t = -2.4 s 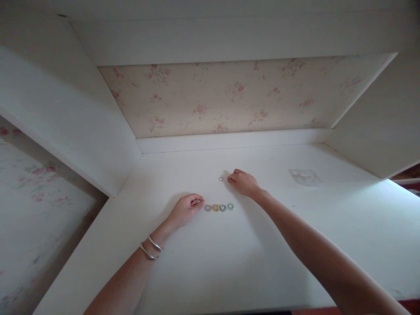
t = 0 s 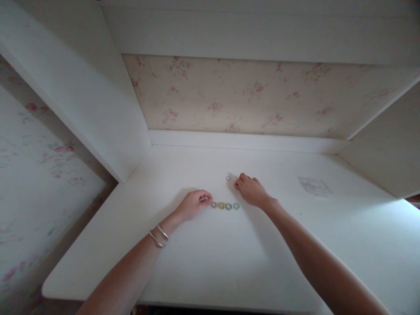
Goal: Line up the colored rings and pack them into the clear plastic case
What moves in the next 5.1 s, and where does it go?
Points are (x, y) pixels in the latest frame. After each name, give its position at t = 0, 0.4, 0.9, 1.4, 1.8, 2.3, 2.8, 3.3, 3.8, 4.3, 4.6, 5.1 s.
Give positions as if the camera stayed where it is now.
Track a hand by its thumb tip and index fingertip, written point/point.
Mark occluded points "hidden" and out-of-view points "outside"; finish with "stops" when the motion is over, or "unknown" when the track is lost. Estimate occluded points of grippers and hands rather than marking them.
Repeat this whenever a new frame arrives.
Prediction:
thin pink ring: hidden hidden (239, 181) (239, 181) (239, 181) (242, 182) (234, 185) (216, 204) stops
left hand: (212, 200)/(213, 201) (211, 199)/(212, 200) (210, 196)/(210, 197) (210, 194)/(209, 196) (220, 192)/(219, 194) (244, 185)/(243, 184) (235, 185)/(234, 187) (214, 203)/(215, 205) (213, 205)/(214, 207) (213, 201)/(212, 204) (209, 196)/(208, 198) (209, 197)/(209, 199)
right hand: (237, 184)/(238, 187) (236, 186)/(237, 189) (219, 202)/(217, 204) (222, 202)/(220, 204) (253, 199)/(250, 202) (276, 188)/(270, 189) (268, 193)/(262, 194) (259, 198)/(254, 192) (257, 198)/(251, 195) (256, 199)/(251, 198) stops

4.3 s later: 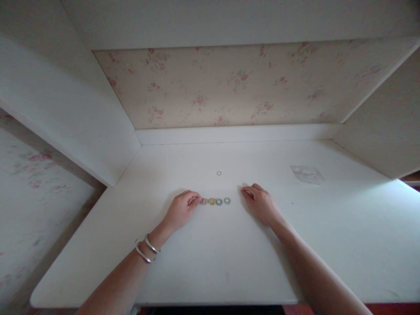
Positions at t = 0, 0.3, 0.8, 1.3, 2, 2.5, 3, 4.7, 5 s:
clear plastic compartment case: (307, 174) (307, 174) (307, 174) (307, 174) (307, 174) (307, 174) (307, 174) (304, 173) (296, 169)
thin gray ring: (219, 173) (219, 173) (219, 173) (219, 173) (219, 173) (219, 174) (220, 201) hidden hidden
thin dark ring: (243, 186) (243, 187) (242, 190) (220, 202) hidden hidden hidden hidden hidden
left hand: (200, 199)/(201, 201) (196, 194)/(197, 196) (196, 194)/(197, 196) (197, 195)/(197, 197) (217, 181)/(217, 181) (220, 177)/(220, 180) (221, 201)/(222, 204) (195, 189)/(196, 191) (192, 187)/(194, 189)
right hand: (246, 192)/(241, 191) (246, 192)/(243, 194) (243, 192)/(240, 194) (224, 202)/(219, 204) (245, 189)/(240, 190) (246, 188)/(240, 188) (244, 189)/(239, 189) (298, 177)/(309, 172) (295, 172)/(308, 170)

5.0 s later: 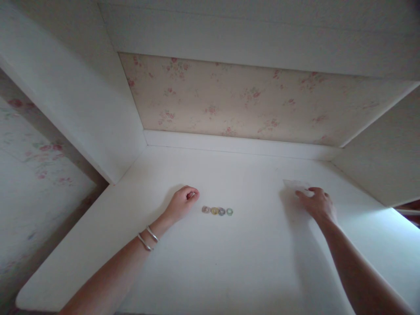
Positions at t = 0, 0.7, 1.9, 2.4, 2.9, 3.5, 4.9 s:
clear plastic compartment case: (298, 187) (221, 178) (219, 184) (217, 181) (215, 184) (218, 188) (217, 190)
clear plastic lid: hidden (223, 176) (222, 183) (239, 178) (251, 184) (247, 189) (248, 189)
left hand: (198, 194)/(199, 196) (214, 185)/(214, 175) (219, 195)/(217, 178) (220, 195)/(214, 175) (218, 194)/(213, 174) (216, 199)/(214, 180) (205, 211)/(204, 209)
right hand: (297, 190)/(309, 189) (226, 188)/(232, 179) (222, 191)/(226, 181) (253, 181)/(247, 180) (262, 184)/(258, 185) (259, 188)/(256, 189) (256, 186)/(254, 186)

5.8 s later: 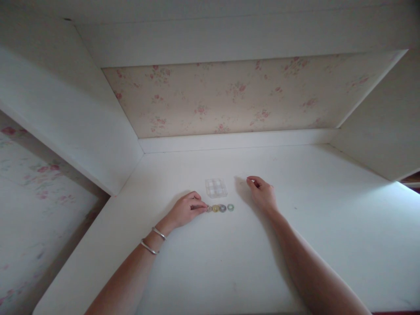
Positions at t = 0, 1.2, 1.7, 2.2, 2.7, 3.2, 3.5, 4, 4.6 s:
left hand: (206, 209)/(208, 208) (200, 196)/(202, 198) (207, 185)/(208, 185) (213, 181)/(214, 182) (202, 194)/(203, 193) (201, 197)/(204, 196) (201, 197)/(204, 197) (209, 210)/(210, 209) (208, 209)/(211, 209)
right hand: (249, 180)/(247, 179) (248, 180)/(246, 180) (248, 180)/(245, 181) (249, 179)/(246, 180) (236, 187)/(233, 187) (208, 209)/(207, 212) (215, 200)/(211, 201) (220, 186)/(217, 186) (223, 180)/(221, 182)

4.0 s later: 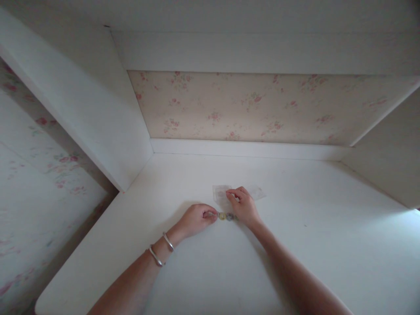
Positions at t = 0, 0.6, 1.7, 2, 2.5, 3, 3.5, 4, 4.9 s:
left hand: (217, 217)/(218, 216) (216, 216)/(218, 217) (213, 201)/(212, 202) (220, 187)/(218, 187) (216, 190)/(216, 189) (217, 212)/(219, 214) (216, 217)/(217, 218) (215, 211)/(217, 216) (220, 190)/(220, 191)
right hand: (229, 193)/(226, 193) (233, 188)/(230, 189) (226, 215)/(223, 215) (221, 217)/(218, 217) (220, 217)/(219, 220) (232, 200)/(229, 200) (226, 192)/(223, 191) (230, 193)/(226, 193) (221, 214)/(222, 218)

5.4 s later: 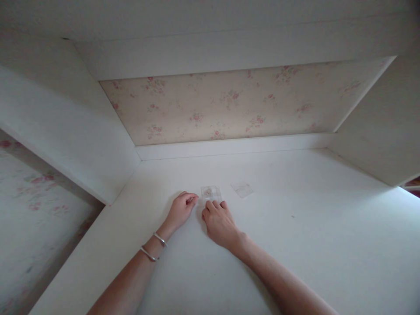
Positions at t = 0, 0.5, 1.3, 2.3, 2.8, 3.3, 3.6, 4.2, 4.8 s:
left hand: (197, 198)/(199, 198) (194, 202)/(197, 202) (206, 217)/(207, 218) (205, 211)/(207, 215) (203, 199)/(205, 199) (201, 198)/(203, 199) (202, 205)/(204, 207) (209, 220)/(211, 222) (211, 221)/(210, 219)
right hand: (206, 216)/(206, 218) (211, 193)/(209, 195) (222, 203)/(220, 204) (219, 206)/(217, 209) (210, 218)/(208, 219) (210, 218)/(209, 221) (214, 209)/(210, 211) (214, 197)/(211, 197) (220, 199)/(217, 199)

